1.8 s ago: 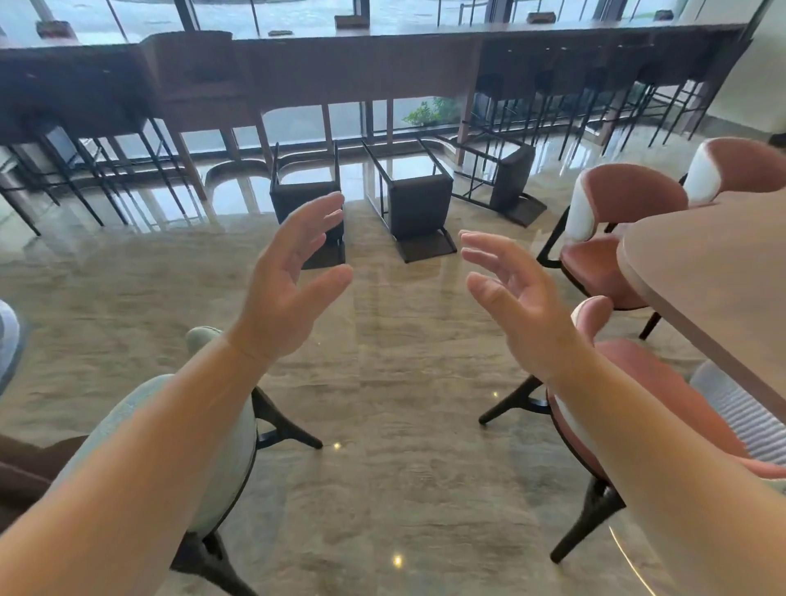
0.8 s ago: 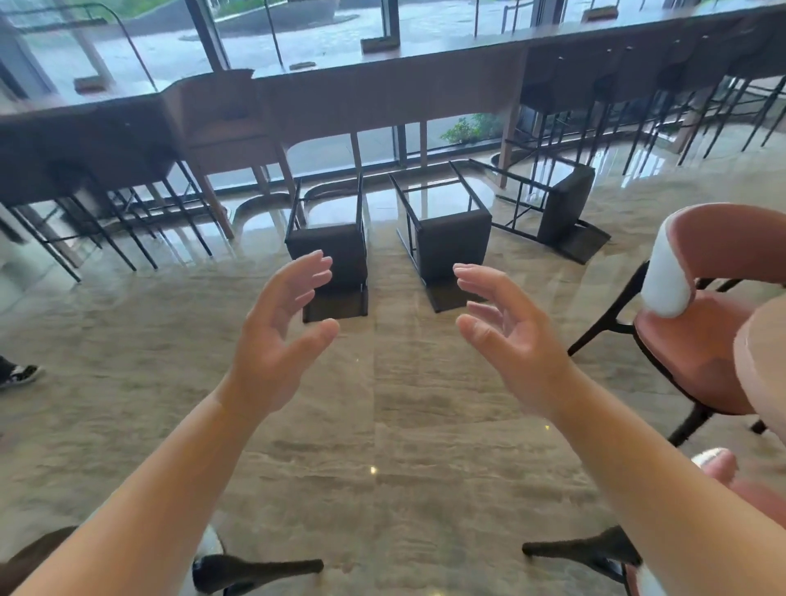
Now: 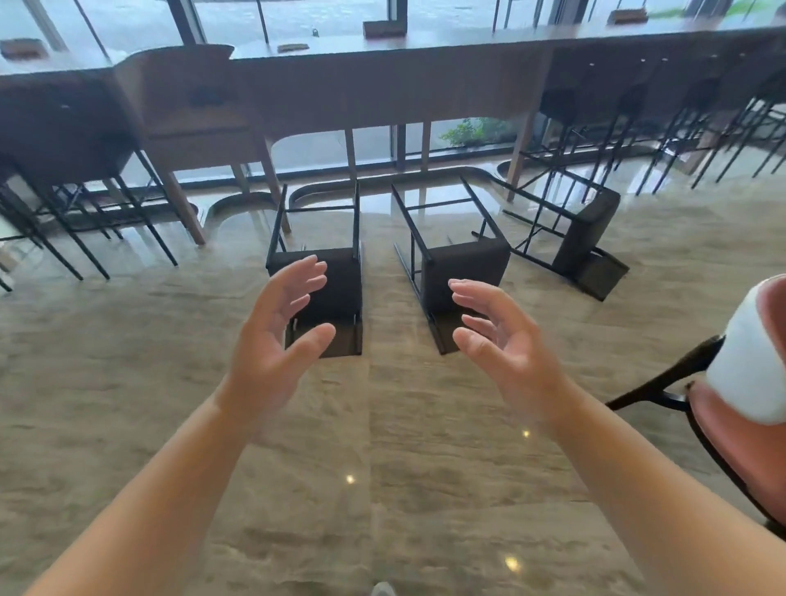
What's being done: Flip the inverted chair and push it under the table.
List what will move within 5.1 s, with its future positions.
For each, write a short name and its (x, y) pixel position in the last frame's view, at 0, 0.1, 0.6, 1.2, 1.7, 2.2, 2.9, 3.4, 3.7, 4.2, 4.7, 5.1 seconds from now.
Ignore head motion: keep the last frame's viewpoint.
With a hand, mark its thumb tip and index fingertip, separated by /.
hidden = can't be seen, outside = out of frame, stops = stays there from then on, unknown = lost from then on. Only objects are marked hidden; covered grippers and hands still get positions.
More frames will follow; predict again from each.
dark bar stool: (335, 276) (335, 276) (335, 276) (335, 276) (335, 276) (335, 276) (335, 276) (335, 276) (335, 276) (320, 287) (320, 285) (316, 275)
left hand: (329, 321)/(318, 262) (313, 278)/(305, 224) (286, 196)/(280, 162) (302, 133)/(294, 115) (261, 133)/(257, 119) (234, 154)/(235, 142) (294, 272)/(295, 269) (306, 314)/(307, 312) (307, 326)/(306, 325) (296, 336)/(287, 327) (293, 336)/(291, 322) (287, 323)/(290, 313)
right hand: (456, 331)/(447, 287) (426, 288)/(421, 251) (378, 198)/(374, 181) (363, 135)/(358, 126) (315, 136)/(314, 130) (269, 157)/(273, 154) (315, 267)/(315, 265) (335, 315)/(335, 316) (342, 324)/(345, 325) (351, 333)/(361, 323) (353, 334)/(361, 321) (351, 321)/(357, 306)

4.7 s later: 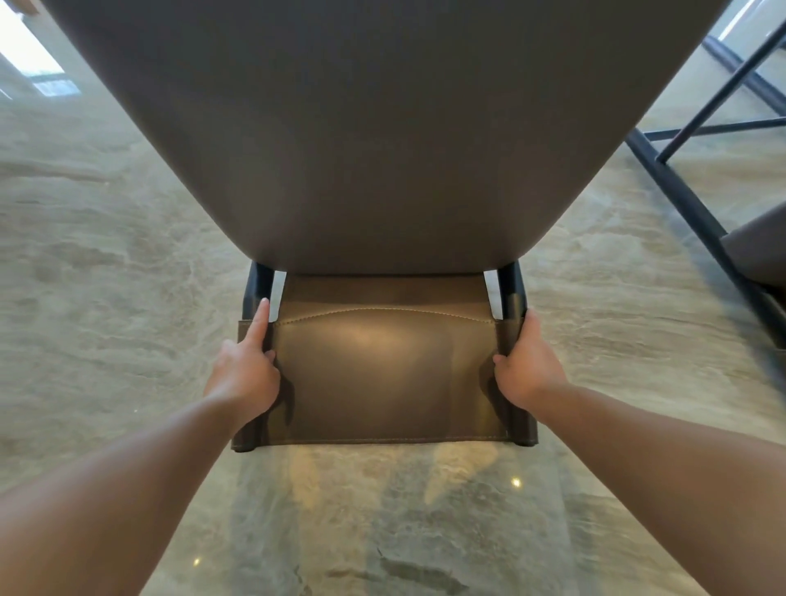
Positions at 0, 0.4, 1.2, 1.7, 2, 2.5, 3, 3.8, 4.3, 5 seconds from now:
dark bar stool: (387, 135) (378, 70) outside outside outside outside hidden hidden hidden hidden
left hand: (268, 347)/(261, 294) (238, 309)/(247, 263) (271, 120)/outside (215, 9)/(341, 20) outside unknown
right hand: (499, 355)/(527, 305) (520, 324)/(550, 255) (659, 5)/outside outside outside unknown

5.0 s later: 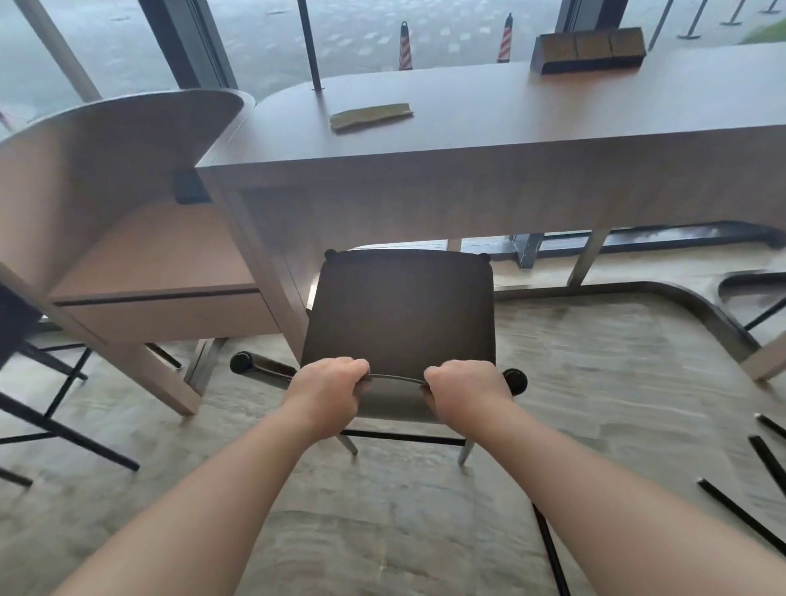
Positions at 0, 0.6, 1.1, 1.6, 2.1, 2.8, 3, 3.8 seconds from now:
dark bar stool: (403, 320) (395, 292) (392, 277) (392, 275) (393, 278) (401, 253) (400, 245) (398, 244)
left hand: (363, 375)/(362, 378) (375, 315)/(367, 324) (378, 291)/(370, 296) (345, 295)/(339, 286) (303, 293)/(291, 291) (325, 267)/(309, 263) (326, 258)/(312, 256) (333, 255)/(318, 258)
right hand: (430, 380)/(437, 387) (422, 318)/(440, 327) (418, 294)/(442, 302) (441, 300)/(460, 295) (476, 303)/(480, 294) (482, 261)/(494, 263) (480, 249)/(489, 250) (483, 249)/(482, 253)

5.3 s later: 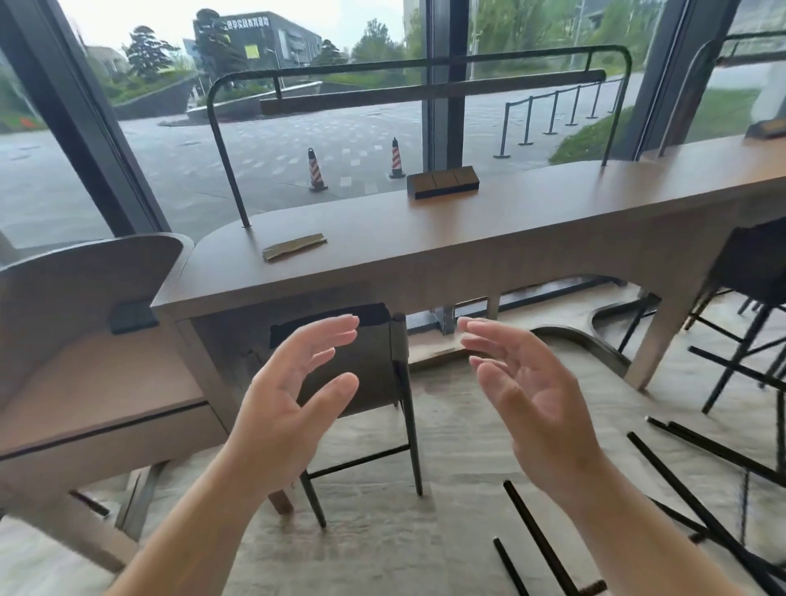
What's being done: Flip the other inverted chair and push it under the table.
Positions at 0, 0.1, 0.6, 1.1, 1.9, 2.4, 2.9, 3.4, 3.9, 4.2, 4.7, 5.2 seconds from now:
dark bar stool: (547, 547) (547, 547) (547, 547) (547, 547) (547, 547) (547, 547) (547, 547) (547, 547) (547, 547) (547, 547) outside outside
left hand: (347, 378)/(358, 320) (393, 398)/(403, 337) outside unknown
right hand: (480, 369)/(461, 327) (551, 395)/(522, 345) outside unknown

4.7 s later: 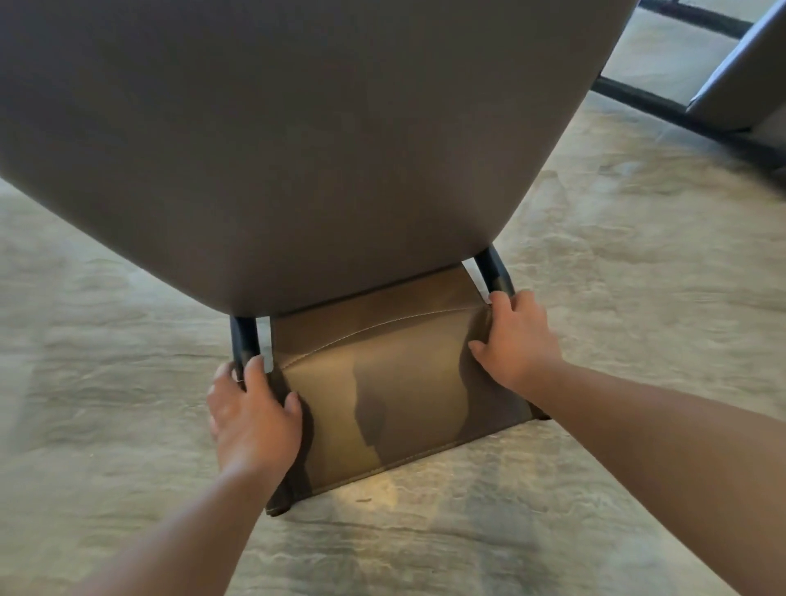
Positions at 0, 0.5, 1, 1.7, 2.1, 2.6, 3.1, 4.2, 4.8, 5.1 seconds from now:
dark bar stool: (332, 141) (333, 133) (278, 36) outside outside outside outside hidden hidden hidden
left hand: (293, 393)/(257, 361) (275, 391)/(230, 340) (231, 367)/(193, 315) (316, 408)/(366, 346) (311, 412)/(352, 340) (267, 412)/(327, 374) (260, 386)/(322, 351) outside unknown
right hand: (470, 340)/(493, 301) (478, 333)/(519, 312) (497, 281)/(506, 310) (476, 185)/(516, 216) (474, 187)/(516, 219) (469, 197)/(503, 235) (479, 200)/(507, 234) outside unknown

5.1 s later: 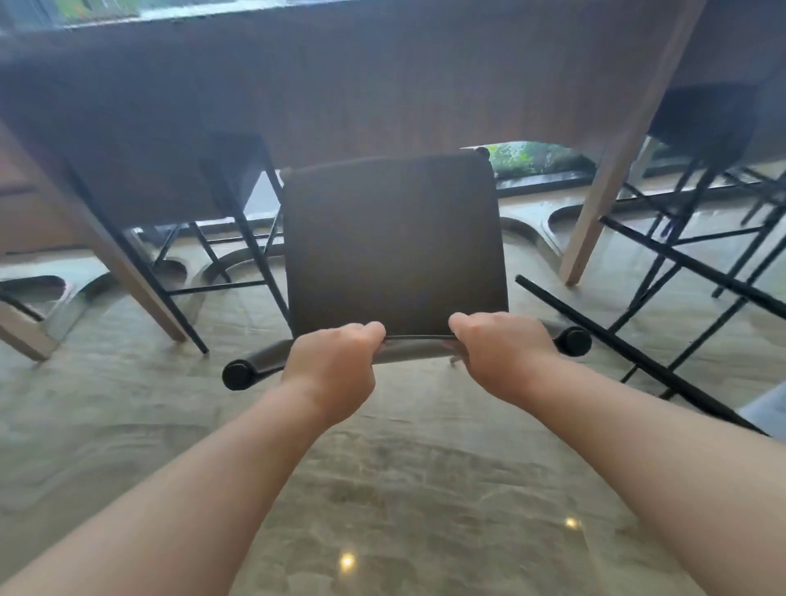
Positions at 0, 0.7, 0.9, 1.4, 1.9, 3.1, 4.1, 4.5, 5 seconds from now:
dark bar stool: (395, 246) (375, 120) (378, 104) (389, 78) (375, 69) (378, 84) (368, 67) (380, 65) (371, 62)
left hand: (364, 342)/(370, 344) (378, 173)/(356, 175) (373, 153)/(355, 154) (377, 135)/(375, 96) (374, 114)/(372, 80) (313, 114)/(302, 110) (296, 118)/(288, 93) (326, 74)/(315, 78) (307, 69)/(299, 73)
right hand: (465, 333)/(469, 338) (410, 178)/(436, 184) (409, 155)/(430, 159) (401, 130)/(404, 109) (391, 103)/(400, 91) (440, 103)/(451, 94) (442, 91)/(450, 66) (451, 89)/(460, 66) (428, 88)/(434, 67)

